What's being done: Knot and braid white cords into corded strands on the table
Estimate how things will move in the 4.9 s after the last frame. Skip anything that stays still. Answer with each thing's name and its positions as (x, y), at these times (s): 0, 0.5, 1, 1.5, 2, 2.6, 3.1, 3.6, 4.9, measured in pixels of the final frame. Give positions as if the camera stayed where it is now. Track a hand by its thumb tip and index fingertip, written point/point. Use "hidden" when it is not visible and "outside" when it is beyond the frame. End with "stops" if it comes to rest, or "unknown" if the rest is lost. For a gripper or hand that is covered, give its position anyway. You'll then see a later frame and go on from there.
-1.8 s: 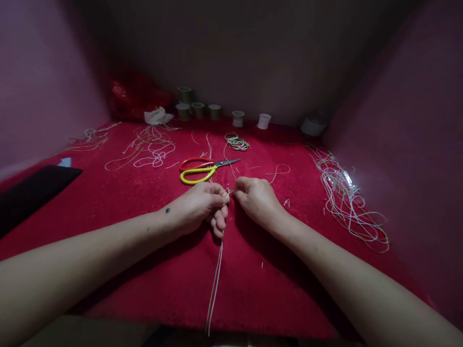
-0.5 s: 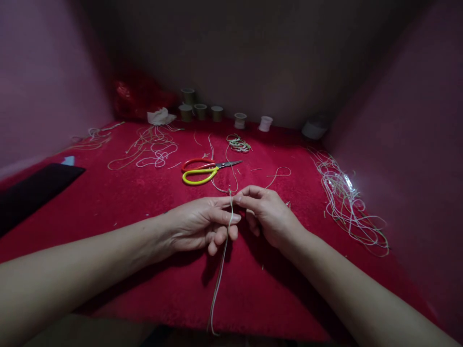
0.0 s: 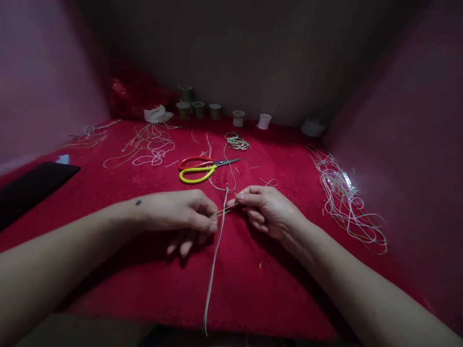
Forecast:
left hand: (220, 230)/(208, 237) (193, 171)/(190, 182) (220, 194)/(215, 202) (224, 196)/(216, 205) (222, 199)/(217, 198) (220, 193)/(219, 187) (232, 223)/(226, 238) (229, 221)/(231, 233) (234, 202)/(229, 216)
right hand: (237, 196)/(244, 198) (235, 197)/(240, 200) (239, 198)/(234, 195) (231, 200)/(228, 197) (227, 200)/(225, 203) (236, 195)/(236, 199) (268, 175)/(269, 174) (278, 169)/(283, 166) (234, 198)/(231, 201)

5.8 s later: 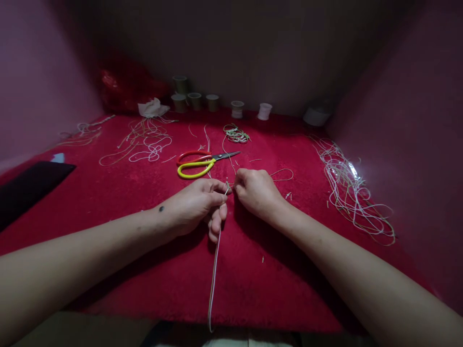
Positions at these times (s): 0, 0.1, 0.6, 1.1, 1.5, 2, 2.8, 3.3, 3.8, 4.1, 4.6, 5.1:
left hand: (231, 200)/(233, 195) (231, 200)/(233, 196) (232, 200)/(232, 195) (230, 198)/(230, 200) (235, 207)/(241, 202) (237, 223)/(228, 237) (208, 186)/(204, 190) (222, 193)/(220, 196) (226, 194)/(223, 195) (226, 200)/(219, 212) (229, 214)/(228, 226) (221, 194)/(219, 197)
right hand: (240, 185)/(236, 188) (240, 185)/(235, 187) (238, 185)/(236, 187) (241, 192)/(239, 198) (236, 188)/(240, 194) (238, 187)/(244, 188) (243, 192)/(245, 180) (236, 196)/(225, 195) (233, 195)/(229, 197) (244, 180)/(240, 183) (291, 156)/(294, 153) (297, 154)/(298, 146)

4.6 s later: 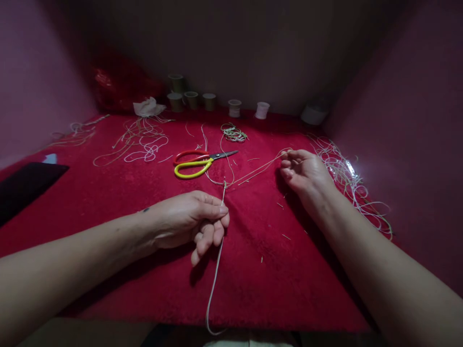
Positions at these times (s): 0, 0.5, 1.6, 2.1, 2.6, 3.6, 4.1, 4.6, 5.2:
left hand: (227, 214)/(226, 226) (219, 194)/(216, 197) (232, 197)/(227, 212) (233, 198)/(227, 209) (232, 196)/(229, 205) (214, 216)/(208, 224) (187, 172)/(188, 175) (218, 192)/(220, 195) (224, 195)/(223, 202)
right hand: (289, 154)/(292, 152) (295, 153)/(296, 145) (239, 186)/(236, 190) (238, 184)/(234, 185) (241, 184)/(238, 187) (234, 191)/(238, 194) (235, 189)/(237, 194) (237, 194)/(228, 187) (231, 194)/(223, 188)

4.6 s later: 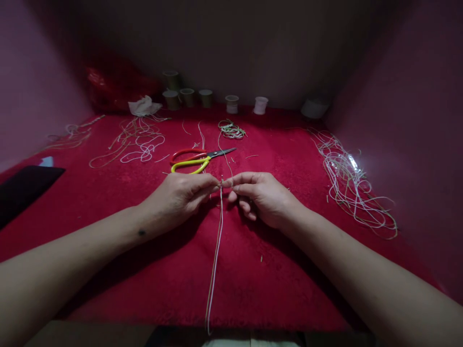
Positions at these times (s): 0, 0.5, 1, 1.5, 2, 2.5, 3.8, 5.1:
left hand: (216, 191)/(218, 193) (222, 194)/(221, 201) (216, 193)/(211, 200) (225, 212)/(229, 225) (227, 219)/(224, 234) (223, 192)/(228, 201) (227, 192)/(220, 202) (234, 191)/(224, 205)
right hand: (235, 192)/(226, 186) (229, 192)/(221, 187) (239, 184)/(237, 185) (266, 159)/(268, 159) (308, 141)/(309, 147) (229, 191)/(227, 192) (234, 185)/(232, 191) (231, 190)/(233, 197)

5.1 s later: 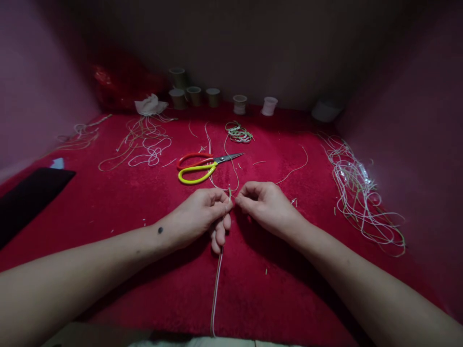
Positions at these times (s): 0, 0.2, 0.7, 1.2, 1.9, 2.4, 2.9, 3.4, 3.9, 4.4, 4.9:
white knotted cord strand: (230, 199) (230, 200) (234, 207) (234, 209) (231, 207) (230, 206) (230, 205) (231, 205) (230, 204) stops
left hand: (242, 203)/(232, 216) (239, 205)/(231, 214) (244, 223)/(256, 201) (175, 197)/(172, 200) (225, 198)/(221, 199) (226, 197)/(225, 198) (229, 198)/(224, 200) (229, 218)/(231, 222) (230, 226)/(234, 242) (231, 218)/(230, 229) (233, 206)/(234, 213)
right hand: (238, 200)/(240, 207) (237, 196)/(240, 202) (243, 193)/(245, 196) (241, 200)/(246, 204) (249, 203)/(234, 201) (236, 201)/(228, 198) (237, 200)/(230, 199) (247, 191)/(244, 194) (290, 163)/(293, 161) (309, 154)/(310, 153) (238, 197)/(235, 199)

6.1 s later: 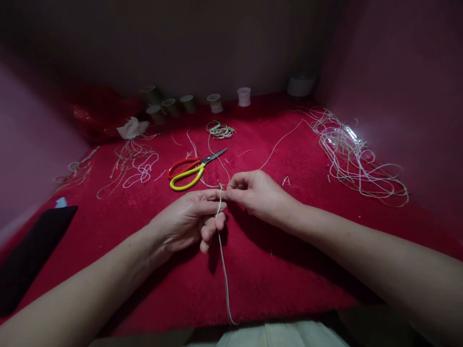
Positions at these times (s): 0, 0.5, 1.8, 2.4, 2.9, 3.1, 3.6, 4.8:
left hand: (225, 207)/(231, 199) (229, 216)/(222, 229) (213, 194)/(215, 194) (218, 198)/(212, 201) (225, 212)/(227, 219) (231, 219)/(235, 233) (230, 221)/(229, 236) (230, 200)/(228, 211)
right hand: (229, 193)/(229, 199) (228, 193)/(232, 194) (239, 195)/(225, 194) (224, 197)/(226, 202) (237, 186)/(235, 188) (240, 178)/(240, 181) (287, 133)/(290, 132) (232, 189)/(231, 195)

